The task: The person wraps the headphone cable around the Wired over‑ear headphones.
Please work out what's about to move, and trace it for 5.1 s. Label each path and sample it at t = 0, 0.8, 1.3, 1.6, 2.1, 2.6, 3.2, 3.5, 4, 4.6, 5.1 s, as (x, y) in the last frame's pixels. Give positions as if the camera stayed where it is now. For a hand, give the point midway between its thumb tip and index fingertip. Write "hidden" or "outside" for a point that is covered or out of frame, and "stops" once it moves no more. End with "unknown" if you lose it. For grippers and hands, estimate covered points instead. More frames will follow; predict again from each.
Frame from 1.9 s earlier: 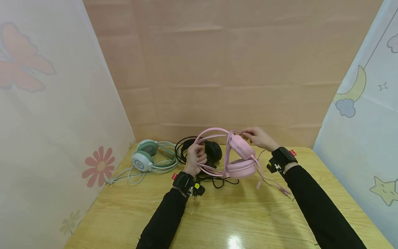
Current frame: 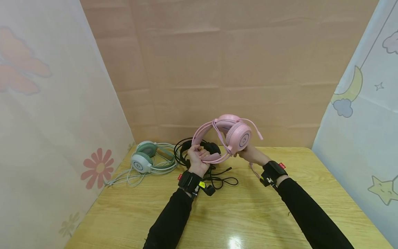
pink over-ear headphones: (223, 138) (215, 132) (215, 133) (213, 134) (214, 134) (214, 135) (213, 137) (214, 143) (223, 151) (225, 154) (228, 160)
left hand: (202, 148) (197, 147) (197, 145) (196, 142) (199, 142) (200, 141) (198, 144) (200, 146) (209, 147) (211, 146) (209, 151)
right hand: (239, 153) (236, 156) (236, 162) (237, 164) (250, 159) (260, 158) (266, 158) (271, 152) (274, 149) (265, 146) (258, 140)

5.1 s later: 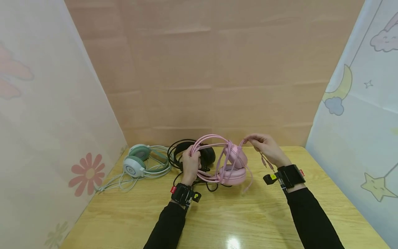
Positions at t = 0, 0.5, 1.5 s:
right hand: (251, 140) (242, 133) (233, 135)

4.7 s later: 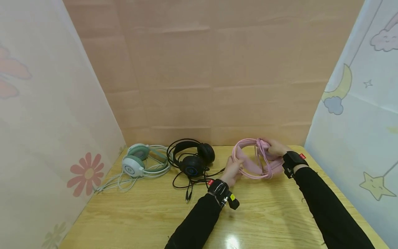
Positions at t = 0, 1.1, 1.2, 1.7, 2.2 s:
pink over-ear headphones: (259, 159) (273, 160) stops
left hand: (246, 158) (261, 171) (260, 171) (248, 172) (224, 163)
right hand: (269, 145) (282, 144) stops

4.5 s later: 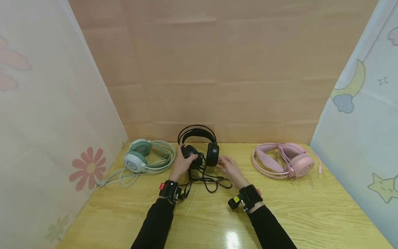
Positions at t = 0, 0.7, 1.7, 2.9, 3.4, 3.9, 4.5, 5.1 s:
black over-ear headphones: (198, 147) (214, 155) (222, 162) (240, 140) (231, 141) (227, 136) (225, 134) (229, 132)
left hand: (192, 149) (196, 145) (206, 150) (210, 154) (215, 156) (217, 157) (220, 154) (222, 157)
right hand: (222, 158) (238, 148) (245, 152) (265, 148) (260, 150) (255, 149) (252, 144) (259, 137)

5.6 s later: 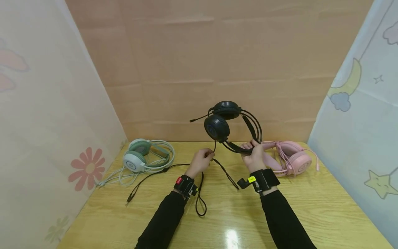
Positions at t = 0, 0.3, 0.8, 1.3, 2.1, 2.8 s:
black over-ear headphones: (232, 127) (226, 131) (231, 131) (232, 130) (248, 125) (252, 125)
left hand: (219, 155) (223, 152) (224, 154) (217, 158) (191, 148) (191, 158)
right hand: (257, 141) (252, 144) (260, 141) (261, 133) (276, 129) (282, 128)

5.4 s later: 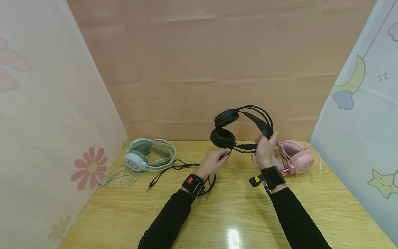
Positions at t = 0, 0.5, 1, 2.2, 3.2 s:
black over-ear headphones: (240, 129) (237, 131) (236, 135) (240, 143) (237, 153)
left hand: (234, 158) (233, 159) (229, 163) (212, 145) (205, 124)
right hand: (269, 132) (264, 131) (265, 133) (263, 130) (258, 136)

